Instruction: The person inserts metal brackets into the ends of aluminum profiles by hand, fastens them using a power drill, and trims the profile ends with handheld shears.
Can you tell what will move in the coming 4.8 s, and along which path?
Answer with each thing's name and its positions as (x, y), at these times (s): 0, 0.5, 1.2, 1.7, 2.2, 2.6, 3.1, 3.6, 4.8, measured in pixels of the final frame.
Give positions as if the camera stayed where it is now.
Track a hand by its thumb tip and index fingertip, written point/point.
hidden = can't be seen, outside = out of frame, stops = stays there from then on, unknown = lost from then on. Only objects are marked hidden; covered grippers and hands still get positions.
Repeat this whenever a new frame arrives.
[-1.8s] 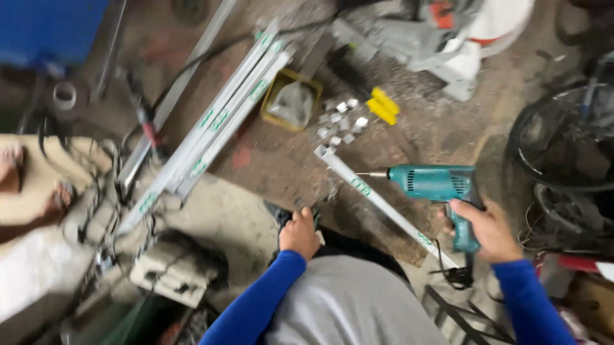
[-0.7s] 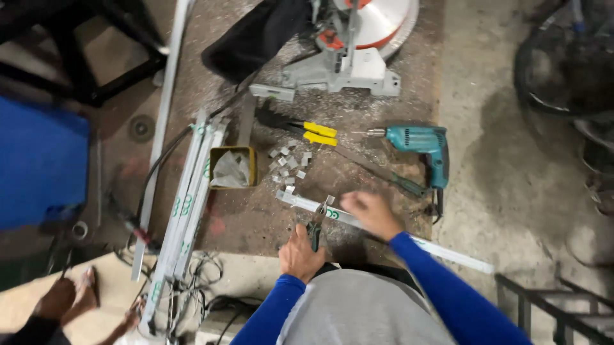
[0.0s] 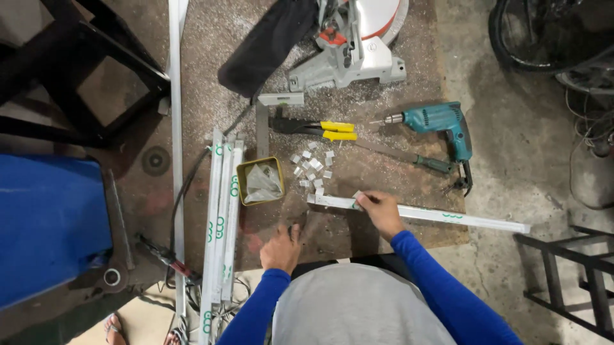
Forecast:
teal-handled pliers: (299, 224) (289, 219) (280, 239) stops
small metal bracket: (360, 196) (353, 199) (349, 232) (358, 230) (352, 234) (335, 217) (317, 200) stops
left hand: (297, 227)/(285, 233) (293, 227)/(282, 226) (346, 238)/(341, 236) (357, 235)/(351, 234) (351, 239)/(344, 236) (324, 222)/(317, 219) (312, 198)/(305, 198) (317, 207)/(314, 200) (323, 203)/(311, 201)
right hand: (359, 196)/(358, 199) (353, 200)/(355, 200) (352, 229)/(351, 226) (358, 231)/(359, 227) (353, 235)/(354, 229) (361, 218)/(364, 208) (372, 213)/(369, 205) stops

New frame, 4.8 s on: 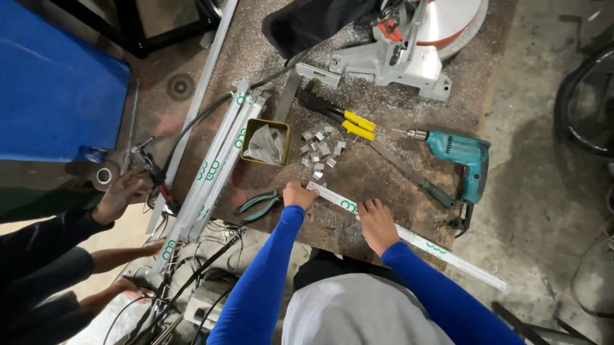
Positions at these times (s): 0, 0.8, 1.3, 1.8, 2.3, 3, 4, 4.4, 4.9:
aluminum profile with green logos: (405, 235) (401, 233) (400, 232) (355, 209) (360, 212) (361, 211) (357, 209) (359, 211) (351, 206)
right hand: (361, 218)/(360, 209) (364, 219)/(359, 207) (365, 223)/(360, 205) (359, 218)/(360, 211) (358, 219)/(361, 212) (360, 217)/(361, 209) (360, 216)/(360, 207) (360, 217)/(361, 209) (349, 204)/(356, 200)

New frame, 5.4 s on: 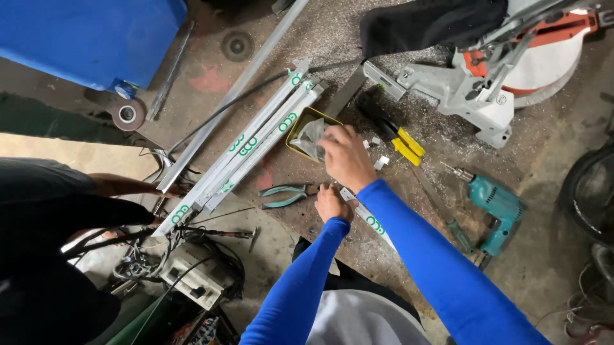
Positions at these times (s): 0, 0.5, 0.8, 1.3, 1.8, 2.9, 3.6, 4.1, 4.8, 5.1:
aluminum profile with green logos: (386, 236) (376, 227) (370, 222) (361, 214) (398, 248) (406, 254) (377, 231) (371, 227) (361, 214) (359, 213)
left hand: (356, 204)/(341, 189) (350, 197)/(341, 189) (345, 196)/(340, 189) (353, 201)/(341, 188) (355, 203)/(340, 190) (355, 202)/(338, 188) (348, 200)/(339, 187) stops
right hand: (329, 151)/(325, 145) (317, 138)/(318, 145) (315, 141)/(315, 147) (318, 140)/(317, 146) (329, 136)/(331, 135) (400, 199)/(403, 196) (359, 193)/(358, 188) (353, 191)/(353, 185) (354, 194)/(354, 190) (357, 195)/(357, 190)

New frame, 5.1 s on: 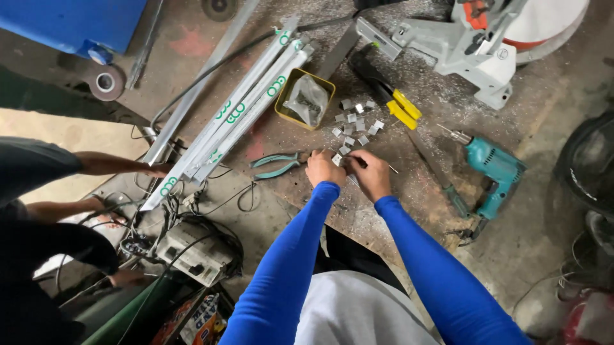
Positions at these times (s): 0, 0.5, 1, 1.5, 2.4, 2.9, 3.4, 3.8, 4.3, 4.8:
aluminum profile with green logos: (353, 178) (366, 191) (379, 205) (380, 205) (381, 204) (399, 221) (342, 162) hidden hidden hidden

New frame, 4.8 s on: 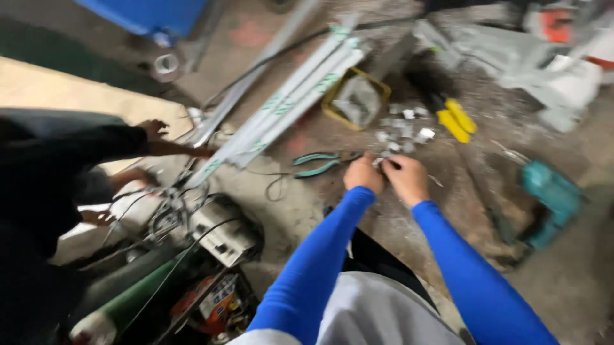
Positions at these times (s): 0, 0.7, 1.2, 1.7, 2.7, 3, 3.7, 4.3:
right hand: (384, 162)/(388, 158) (383, 162)/(387, 161) (382, 163)/(384, 160) (383, 162)/(386, 161) (377, 158)/(373, 151) (375, 158)/(373, 152) (389, 155)/(392, 152) (381, 161)/(385, 158)

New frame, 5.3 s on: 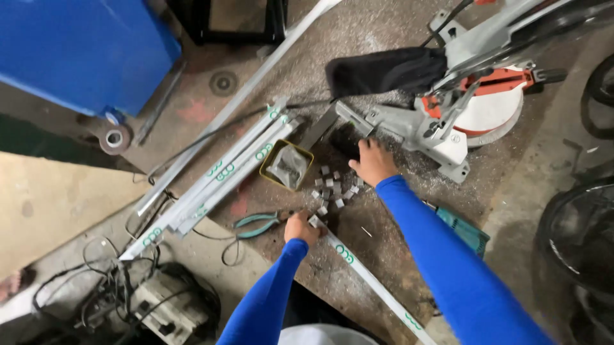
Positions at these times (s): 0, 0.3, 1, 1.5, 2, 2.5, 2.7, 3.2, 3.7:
aluminum profile with green logos: (381, 289) (381, 290) (377, 287) (380, 292) (379, 290) (380, 293) (379, 292) (378, 294) (378, 303)
yellow-handled hand riveter: (357, 151) (360, 154) (405, 230) (417, 223) (433, 249) (426, 260) (411, 257) (351, 267) (339, 261)
right hand: (354, 160)/(363, 142) (358, 166)/(365, 148) (396, 228)/(415, 229) (408, 224)/(424, 222) (433, 268)/(432, 234) (413, 265)/(408, 254) (397, 271)/(399, 266) (341, 272)/(348, 267) (331, 268)/(339, 263)

